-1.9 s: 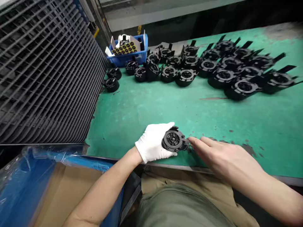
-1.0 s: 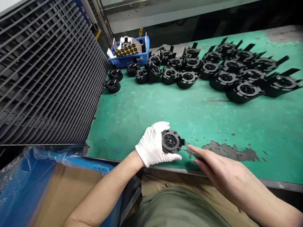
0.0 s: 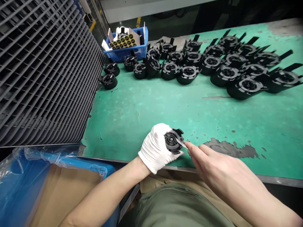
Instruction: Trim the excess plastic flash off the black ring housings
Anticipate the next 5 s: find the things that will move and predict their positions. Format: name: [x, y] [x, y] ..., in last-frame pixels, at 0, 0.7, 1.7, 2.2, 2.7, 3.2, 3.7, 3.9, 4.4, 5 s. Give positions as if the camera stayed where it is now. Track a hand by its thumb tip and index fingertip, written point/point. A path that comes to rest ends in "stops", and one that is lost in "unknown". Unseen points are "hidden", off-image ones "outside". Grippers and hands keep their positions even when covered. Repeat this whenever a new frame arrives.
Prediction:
black ring housing: [173, 141] [173, 140] [176, 141] [176, 142] [175, 141] [176, 141] [174, 140] [174, 142] [174, 143] [180, 146]
metal trimming knife: [185, 146] [189, 146] [193, 144] [193, 144] [191, 142] [192, 144] [196, 149] [195, 151] [190, 149] [198, 151]
left hand: [191, 155]/[175, 137] [182, 151]/[172, 129] [181, 159]/[179, 126] [181, 159]/[179, 125] [181, 160]/[179, 126] [181, 160]/[179, 126] [188, 163]/[171, 127] [189, 168]/[173, 132] [188, 167]/[174, 130] [184, 165]/[186, 133]
right hand: [196, 156]/[187, 149] [213, 158]/[188, 144] [202, 145]/[190, 144] [205, 143]/[192, 144] [202, 138]/[189, 141] [199, 141]/[191, 143] [203, 156]/[191, 148] [201, 157]/[190, 144] [213, 157]/[188, 144] [207, 153]/[192, 147]

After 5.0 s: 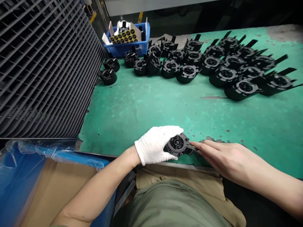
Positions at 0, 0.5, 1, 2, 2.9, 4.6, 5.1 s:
black ring housing: [178, 144] [178, 144] [177, 144] [177, 143] [174, 136] stops
metal trimming knife: [194, 148] [194, 149] [192, 148] hidden [199, 152] hidden [196, 136]
left hand: [180, 162]/[184, 131] [179, 158]/[183, 132] [179, 157]/[182, 132] [177, 156]/[181, 131] [177, 151]/[174, 120] [181, 153]/[175, 129] [178, 155]/[170, 121]

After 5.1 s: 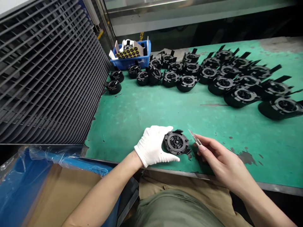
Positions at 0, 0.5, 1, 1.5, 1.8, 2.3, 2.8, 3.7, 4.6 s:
black ring housing: [177, 143] [176, 143] [180, 150] [179, 148] [173, 147] [177, 151] stops
metal trimming knife: [198, 143] [203, 156] [209, 144] [203, 146] [204, 157] [198, 153] [197, 159] [192, 151] [192, 152]
left hand: [181, 163]/[172, 128] [182, 164]/[173, 132] [183, 170]/[171, 151] [183, 162]/[177, 137] [176, 146]/[169, 129] [190, 168]/[181, 133] [192, 167]/[184, 137] [192, 167]/[185, 138] [191, 164]/[184, 137]
right hand: [197, 144]/[190, 137] [189, 154]/[185, 145] [199, 141]/[194, 137] [198, 145]/[189, 136] [199, 155]/[186, 149] [202, 158]/[193, 153] [209, 164]/[191, 157] [194, 155]/[189, 156] [201, 155]/[190, 156]

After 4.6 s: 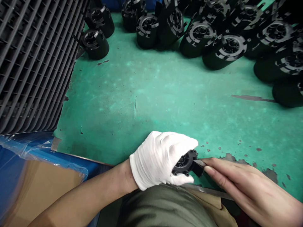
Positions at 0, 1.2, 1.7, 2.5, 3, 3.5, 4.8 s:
black ring housing: [183, 161] [185, 162] [183, 159] [173, 153] [169, 153] [170, 153] [170, 149]
metal trimming knife: [203, 164] [208, 168] [210, 168] [214, 170] [193, 164] stops
left hand: [199, 182]/[196, 142] [200, 182]/[198, 143] [182, 178]/[184, 161] [176, 173]/[166, 149] [182, 180]/[155, 144] [184, 180]/[155, 145] [165, 149]/[155, 144]
right hand: [218, 175]/[197, 166] [215, 174]/[199, 166] [206, 170]/[200, 152] [208, 169]/[204, 155] [203, 171]/[192, 165] [211, 172]/[196, 169] [207, 174]/[195, 168]

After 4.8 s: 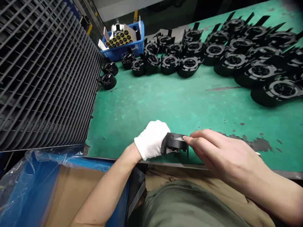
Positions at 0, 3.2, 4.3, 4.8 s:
black ring housing: [175, 143] [162, 85] [165, 76] [163, 77]
black ring housing: hidden outside hidden [184, 138]
black ring housing: hidden [193, 92] [188, 88] [188, 88]
metal trimming knife: [185, 140] [201, 98] hidden [234, 139]
left hand: [171, 144]/[161, 141] [160, 88]/[156, 89] [171, 86]/[167, 70] [187, 157]/[182, 127]
right hand: [196, 143]/[189, 143] [200, 99]/[195, 99] unknown

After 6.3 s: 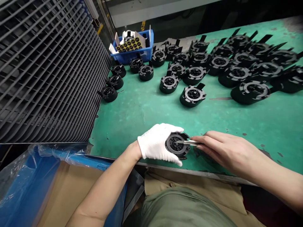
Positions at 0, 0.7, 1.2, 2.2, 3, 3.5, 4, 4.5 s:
metal trimming knife: [192, 143] [191, 145] [192, 144] [193, 144] [192, 146] [192, 142] [192, 145] [190, 153]
left hand: [184, 169]/[184, 135] [188, 172]/[181, 143] [187, 171]/[183, 140] [186, 173]/[182, 142] [182, 170]/[183, 129] [182, 169]/[183, 125] [182, 168]/[183, 127] [185, 164]/[184, 129]
right hand: [198, 146]/[188, 140] [201, 147]/[192, 142] [202, 148]/[193, 140] [209, 142]/[194, 142] [201, 151]/[189, 141] [201, 147]/[190, 141] [205, 148]/[194, 146] [198, 147]/[184, 143]

